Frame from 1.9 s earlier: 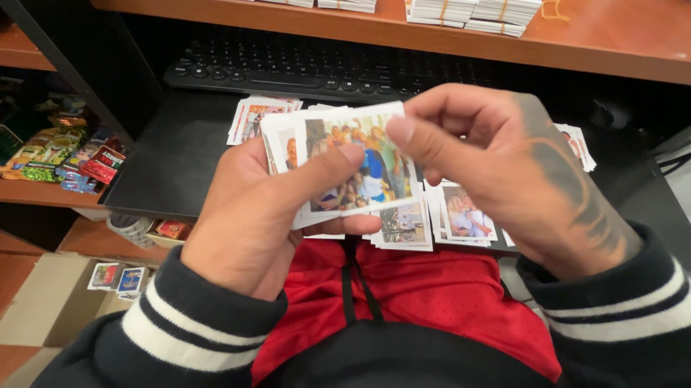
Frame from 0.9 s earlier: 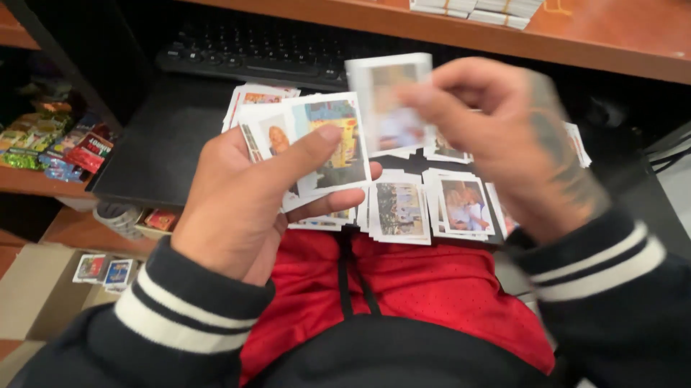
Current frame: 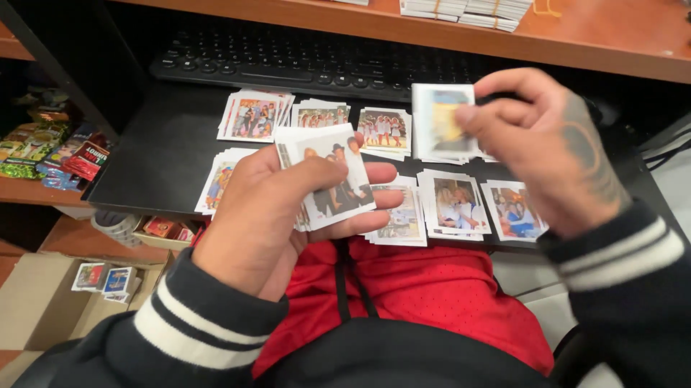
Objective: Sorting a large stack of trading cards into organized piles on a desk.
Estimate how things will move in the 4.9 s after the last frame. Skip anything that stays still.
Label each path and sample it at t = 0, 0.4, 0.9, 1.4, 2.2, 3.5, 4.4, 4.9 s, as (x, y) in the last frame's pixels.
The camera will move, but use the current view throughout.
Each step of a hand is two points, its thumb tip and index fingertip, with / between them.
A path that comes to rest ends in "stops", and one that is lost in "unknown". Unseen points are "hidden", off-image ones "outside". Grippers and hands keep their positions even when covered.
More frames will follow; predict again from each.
stack of trading cards: (324, 176) (330, 171) (303, 161) (310, 159) (330, 170) (310, 155) (318, 164) (315, 163)
yellow and blue picture card: (445, 121) (442, 138) stops
card of group in dark outfits: (335, 176) (352, 166) (403, 125) (498, 139) stops
card of group in white tops: hidden hidden (312, 159) (327, 155) (568, 120) (562, 138) stops
crowd photo card: hidden hidden hidden hidden (344, 168) (400, 210) stops
blue and orange photo card: hidden hidden hidden hidden hidden (341, 149) (528, 200) (522, 207)
left hand: (356, 160)/(366, 157) (368, 152)/(370, 135) (330, 149)/(329, 144) (343, 146)/(336, 143) (354, 155)/(365, 145) (344, 144)/(333, 137) (347, 152)/(353, 137) (344, 154)/(354, 139)
right hand: (454, 114)/(470, 99) (417, 103)/(434, 113) (416, 107)/(425, 121) (493, 126)/(512, 100) (581, 114)/(593, 102) (398, 162)/(405, 158) (543, 192)/(542, 166) (460, 240)/(463, 203)

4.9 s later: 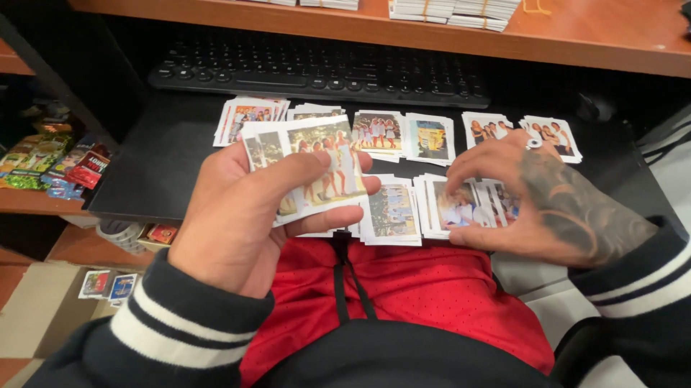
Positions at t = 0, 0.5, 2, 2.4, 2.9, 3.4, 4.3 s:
stack of trading cards: (306, 169) (322, 172) (286, 166) (296, 161) (309, 176) (318, 170) (265, 152)
card of group in white outdoors: (326, 162) (353, 166) hidden hidden (311, 119) stops
card of group in white outdoors: hidden hidden (389, 106) (369, 129) stops
card of group in white tops: hidden hidden (292, 161) (316, 152) (556, 111) (554, 117) (543, 138)
colorful group photo card: hidden hidden hidden hidden (315, 174) (332, 168) (311, 212)
left hand: (332, 160)/(344, 144) (355, 156)/(360, 140) (314, 161)/(327, 153) (327, 150)/(329, 133) (331, 162)/(353, 163) (352, 158)/(351, 144) (297, 134)/(301, 126)
right hand: (455, 240)/(457, 204) (394, 153)/(386, 158) (402, 104)/(405, 80) (361, 109)/(360, 118) (569, 99)/(572, 88) (488, 98)/(482, 97) (338, 152)/(345, 161)

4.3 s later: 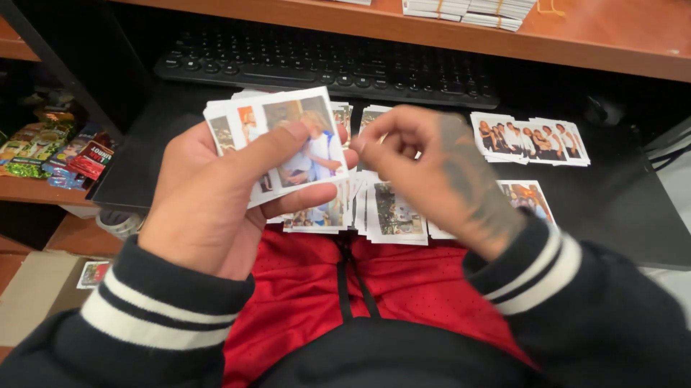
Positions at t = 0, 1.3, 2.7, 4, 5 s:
stack of trading cards: (279, 145) (316, 172) (342, 178) (345, 175) (331, 171)
embracing couple card: (302, 140) (460, 201) stops
orange and pink group card: hidden (399, 129) (254, 108) stops
yellow and blue picture card: hidden (327, 167) (456, 105) hidden hidden
yellow and blue picture card: hidden hidden (366, 172) (443, 134) hidden
card of group in white outdoors: hidden hidden hidden (354, 172) (365, 163)
left hand: (312, 128)/(315, 120) (350, 146)/(358, 142) (369, 161)/(389, 152) (374, 156)/(388, 149) (369, 150)/(373, 139)
right hand: (349, 148)/(356, 157) (411, 122)/(413, 123) (477, 94)/(476, 77) (443, 125)/(452, 102) (385, 123)/(383, 134)

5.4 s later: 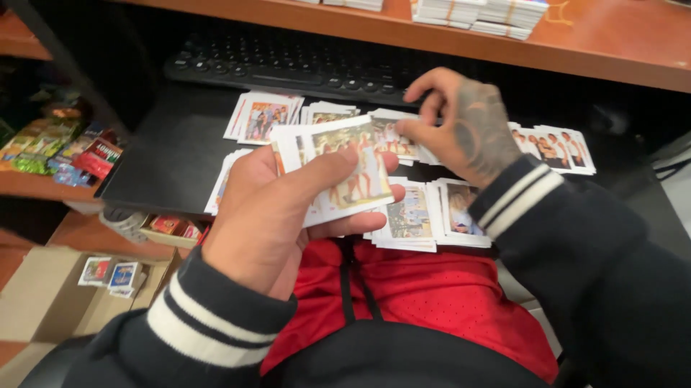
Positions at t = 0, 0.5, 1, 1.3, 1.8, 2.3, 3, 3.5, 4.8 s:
stack of trading cards: (333, 170) (318, 169) (295, 162) (292, 155) (297, 166) (273, 143) (304, 158) (286, 138) (422, 195)
card of group in white outdoors: (348, 167) (359, 106) hidden hidden hidden hidden hidden hidden hidden
card of group in white outdoors: hidden (328, 165) (338, 151) (328, 100) hidden hidden hidden hidden (343, 125)
orange and pink group card: hidden hidden hidden (305, 151) (362, 118) (327, 115) (269, 110) hidden hidden
orange and pink group card: hidden hidden hidden hidden (302, 164) (293, 136) (387, 98) hidden (267, 118)
blue and orange photo card: hidden hidden hidden hidden hidden hidden (314, 155) (316, 132) (532, 217)
left hand: (357, 153)/(378, 146) (325, 148)/(363, 133) (331, 138)/(332, 132) (305, 134)/(328, 129) (330, 141)/(341, 132) (302, 121)/(320, 112) (321, 138)/(339, 137) (316, 120)/(322, 113) (459, 186)/(455, 172)
right hand: (393, 124)/(406, 108) (368, 100)/(373, 77) (353, 118)/(360, 132) (340, 108)/(341, 87) (370, 117)/(374, 116) (278, 87)/(274, 85) (391, 89)/(396, 67) (289, 71)/(298, 78) (550, 183)/(536, 171)

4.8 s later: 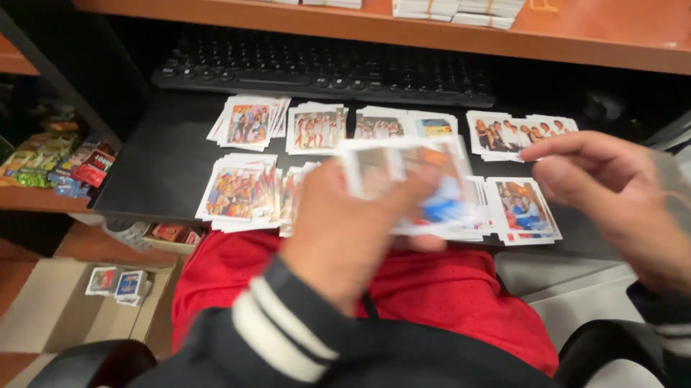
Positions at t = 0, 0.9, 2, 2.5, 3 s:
stack of trading cards: (405, 189) (423, 201) (377, 189) (319, 177) (301, 168)
blue and orange photo card: (434, 185) (547, 219) hidden hidden hidden
embracing couple card: hidden (427, 198) (460, 216) (460, 216) hidden
crowd photo card: hidden hidden (413, 188) (397, 210) hidden
crowd photo card: hidden hidden hidden (348, 176) (394, 207)
left hand: (439, 178)/(437, 164) (459, 175)/(468, 187) (403, 171)/(401, 166) (355, 157)/(350, 153) (327, 148)/(326, 152)
right hand: (538, 172)/(524, 160) (515, 165)/(506, 147) (440, 167)/(441, 170) (397, 156)/(401, 160) (401, 189)/(403, 175)

